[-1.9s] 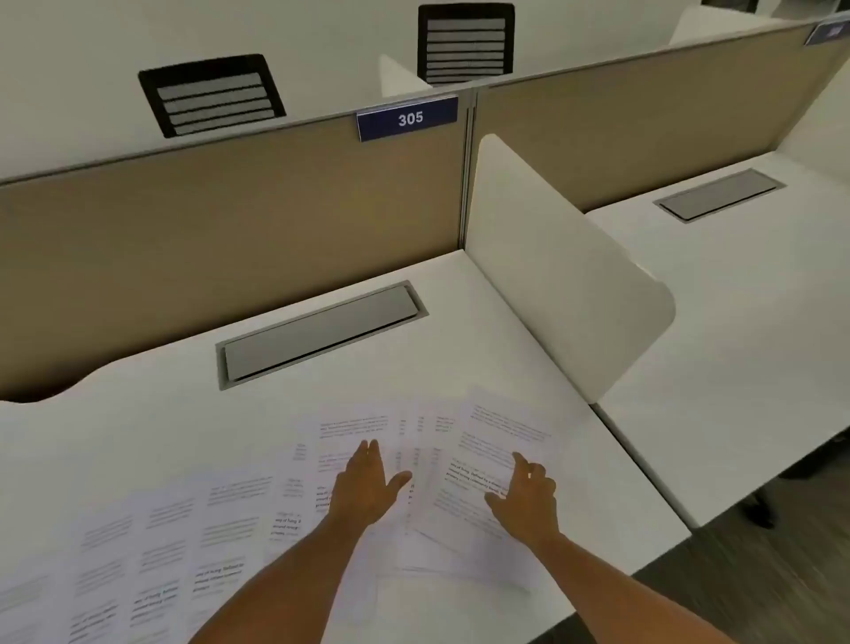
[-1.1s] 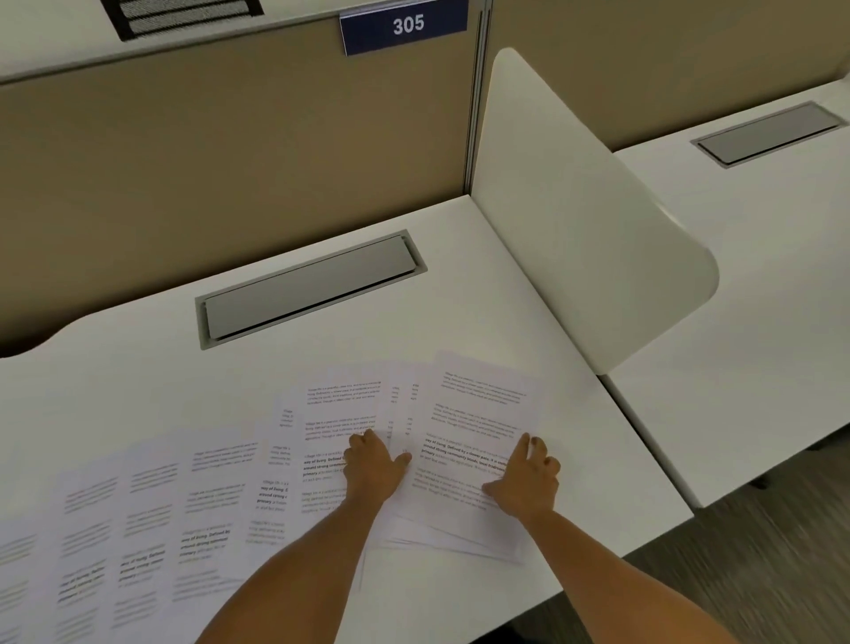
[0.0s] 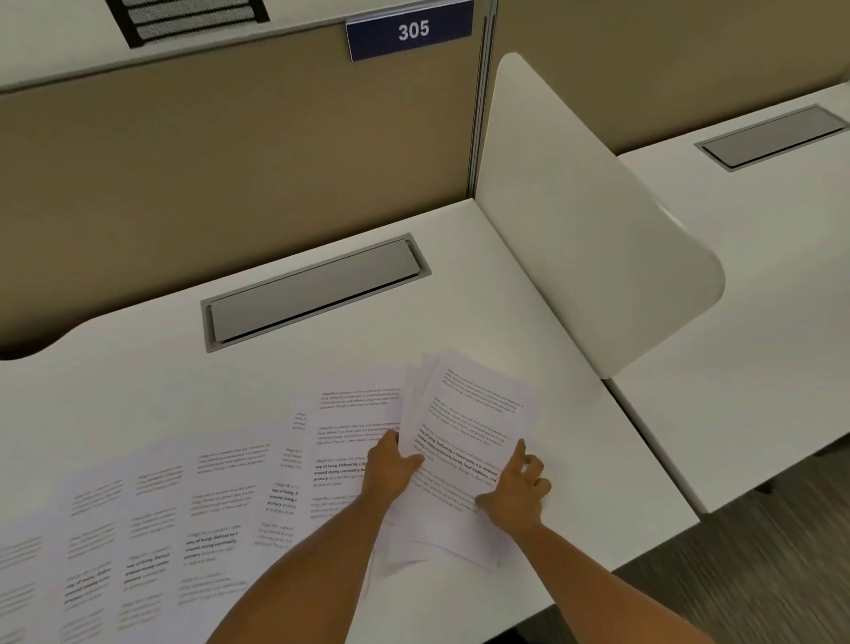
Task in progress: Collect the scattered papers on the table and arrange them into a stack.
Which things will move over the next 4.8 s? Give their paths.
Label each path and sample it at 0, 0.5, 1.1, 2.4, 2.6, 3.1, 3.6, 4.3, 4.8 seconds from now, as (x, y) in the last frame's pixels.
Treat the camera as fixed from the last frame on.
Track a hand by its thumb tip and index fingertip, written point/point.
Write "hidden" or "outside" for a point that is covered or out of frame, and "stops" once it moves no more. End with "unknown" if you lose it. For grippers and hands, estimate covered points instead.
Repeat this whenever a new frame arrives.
stack of printed white papers: (462, 458) (462, 433) (414, 439) (354, 482) (352, 482) (351, 477) (352, 483) (330, 453) (297, 468)
left hand: (424, 459)/(407, 446) (418, 453)/(419, 436) (380, 464)/(371, 435) (305, 486)/(292, 472) (303, 486)/(294, 480) (305, 480)/(295, 481) (318, 487)/(304, 487) (289, 480)/(280, 462) (266, 502)/(246, 478)
right hand: (472, 493)/(526, 442) (495, 445)/(537, 424) (450, 455)/(454, 432) (391, 484)/(416, 466) (386, 482)/(414, 460) (370, 485)/(404, 458) (377, 483)/(405, 460) (367, 468)/(367, 441) (351, 470)/(346, 441)

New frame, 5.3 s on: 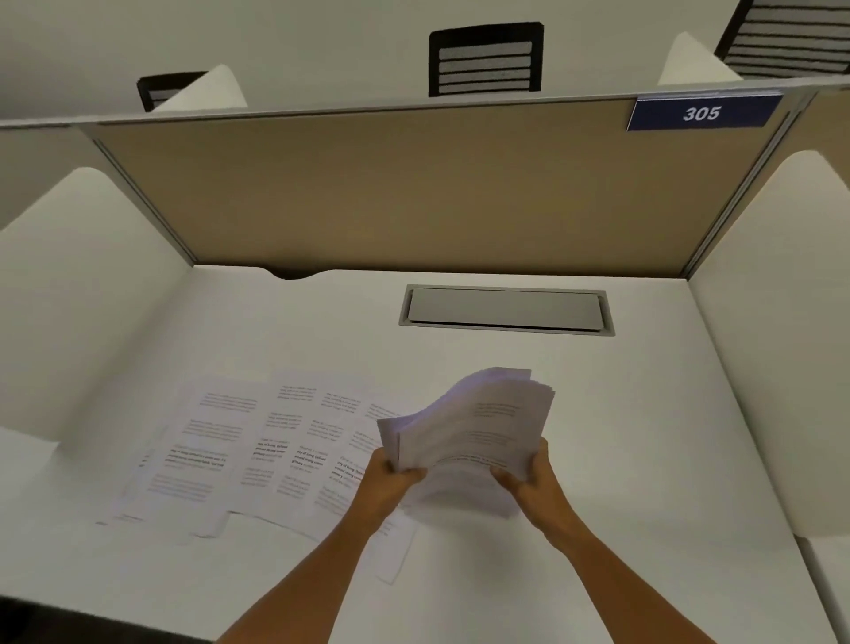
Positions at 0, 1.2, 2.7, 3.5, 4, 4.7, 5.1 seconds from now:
stack of printed white papers: (467, 438) (366, 485) (336, 469) (296, 396) (295, 433) (288, 423) (284, 451)
left hand: (427, 474)/(424, 442) (343, 469)/(338, 441) (306, 458)/(297, 440) (261, 409)/(257, 395) (271, 442)/(263, 413) (259, 413)/(258, 402) (254, 450)/(255, 449)
right hand: (490, 467)/(517, 431) (390, 498)/(411, 492) (359, 474)/(395, 452) (328, 420)/(338, 397) (315, 446)/(332, 417) (304, 425)/(317, 411) (307, 442)/(311, 434)

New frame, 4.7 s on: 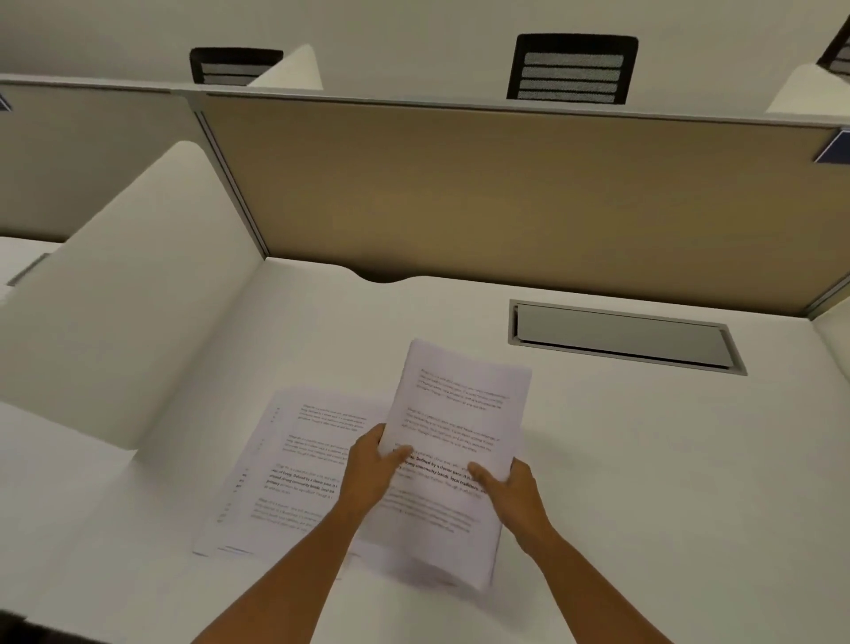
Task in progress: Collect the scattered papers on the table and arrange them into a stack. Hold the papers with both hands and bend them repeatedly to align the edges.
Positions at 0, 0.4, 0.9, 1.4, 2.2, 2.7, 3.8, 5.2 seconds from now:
stack of printed white papers: (448, 458) (421, 486) (419, 481) (417, 479) (386, 446) (344, 457) (316, 493) (356, 483)
left hand: (414, 445)/(407, 430) (386, 482)/(385, 480) (383, 480)/(363, 470) (384, 475)/(365, 475) (352, 469)/(337, 448) (313, 500)/(293, 472) (275, 486)/(264, 482) (319, 493)/(315, 468)
right hand: (470, 463)/(478, 447) (450, 477)/(447, 467) (453, 478)/(462, 473) (446, 487)/(445, 476) (429, 458)/(424, 440) (391, 466)/(398, 437) (352, 482)/(344, 476) (390, 475)/(395, 456)

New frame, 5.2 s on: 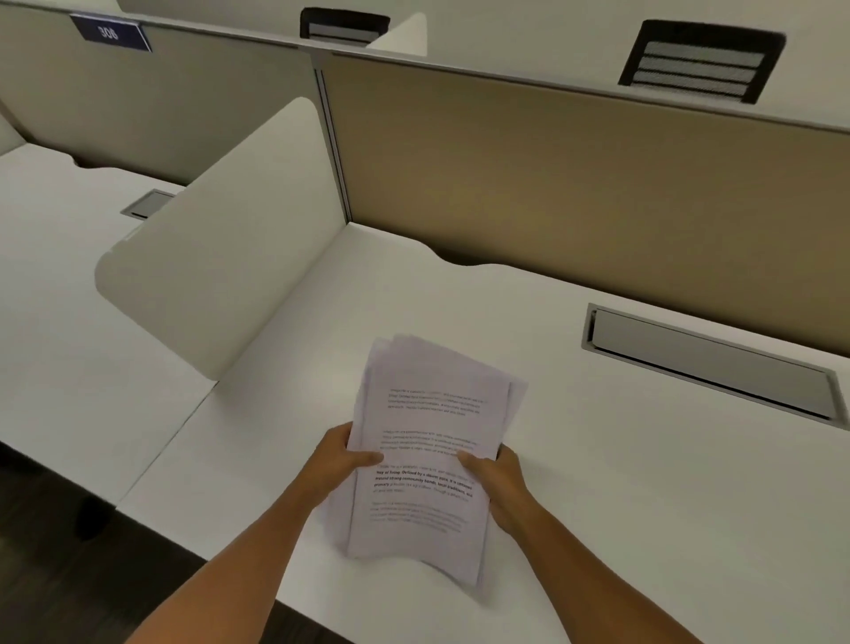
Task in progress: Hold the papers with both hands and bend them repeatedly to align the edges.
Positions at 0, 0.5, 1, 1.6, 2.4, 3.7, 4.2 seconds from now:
stack of printed white papers: (422, 455) (605, 458) (705, 553) (719, 567) (746, 583) (727, 567) (716, 571)
left hand: (388, 457)/(385, 433) (546, 454)/(543, 436) (640, 536)/(638, 510) (660, 546)/(661, 514) (688, 559)/(682, 530) (658, 550)/(675, 541) (642, 542)/(588, 425)
right hand: (457, 455)/(462, 438) (653, 493)/(660, 482) (771, 571)/(773, 563) (772, 579)/(781, 557) (823, 592)/(807, 573) (772, 596)/(774, 579) (773, 585)/(803, 626)

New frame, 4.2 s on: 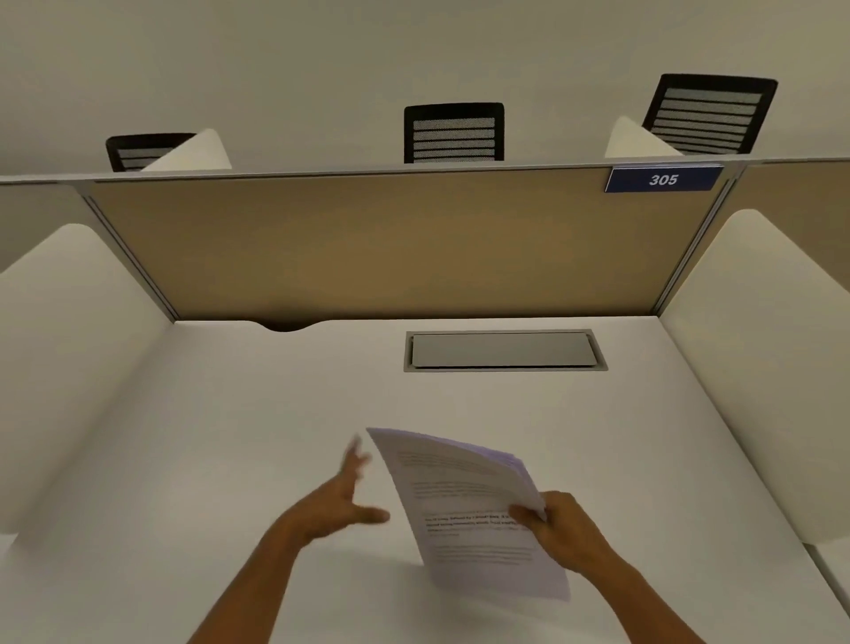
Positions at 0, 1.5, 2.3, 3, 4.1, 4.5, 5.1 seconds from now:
stack of printed white papers: (471, 515) (446, 496) (456, 492) (456, 497) (480, 490) (474, 498) (457, 508)
left hand: (397, 515)/(362, 434) (391, 507)/(384, 492) (401, 512)/(393, 497) (397, 523)/(397, 508) (432, 482)/(427, 417) (426, 469)/(431, 470) (419, 505)/(420, 480)
right hand: (512, 509)/(528, 531) (511, 508)/(506, 494) (514, 511)/(514, 495) (510, 517)/(511, 497) (494, 455)/(492, 456) (483, 459)/(481, 462) (495, 503)/(482, 474)

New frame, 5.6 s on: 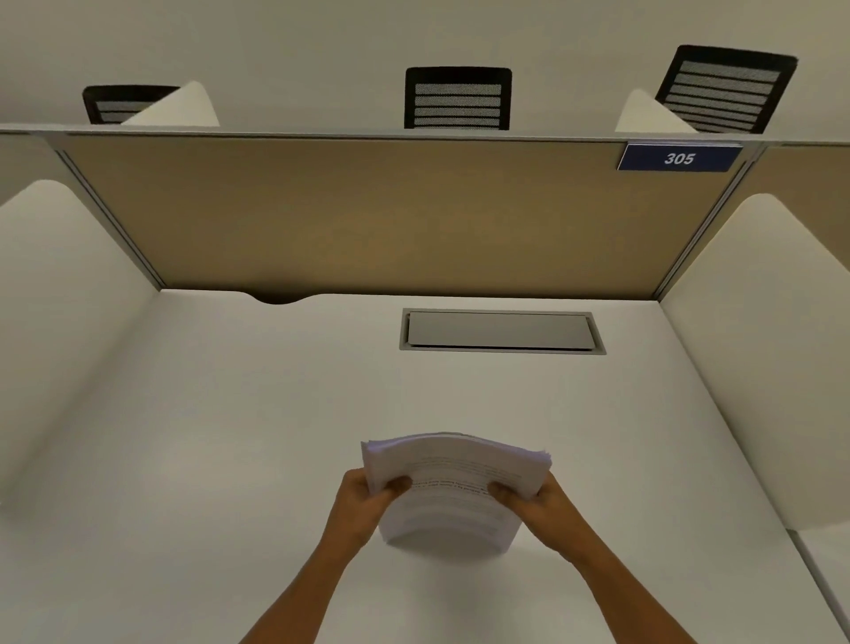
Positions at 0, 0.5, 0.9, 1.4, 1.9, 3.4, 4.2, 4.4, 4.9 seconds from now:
stack of printed white papers: (452, 486) (451, 486) (459, 499) (461, 500) (458, 485) (432, 471) (433, 475) (434, 478) (438, 487)
left hand: (414, 480)/(414, 465) (428, 481)/(418, 459) (432, 505)/(428, 487) (433, 516)/(428, 502) (410, 469)/(344, 390) (372, 490)/(369, 476) (371, 497)/(363, 482) (373, 501)/(364, 487) (378, 510)/(370, 494)
right hand: (491, 482)/(485, 458) (481, 489)/(477, 465) (488, 504)/(482, 476) (487, 515)/(484, 491) (496, 475)/(511, 494) (491, 480)/(490, 467) (494, 487)/(494, 474) (494, 491)/(494, 475) (497, 505)/(495, 486)

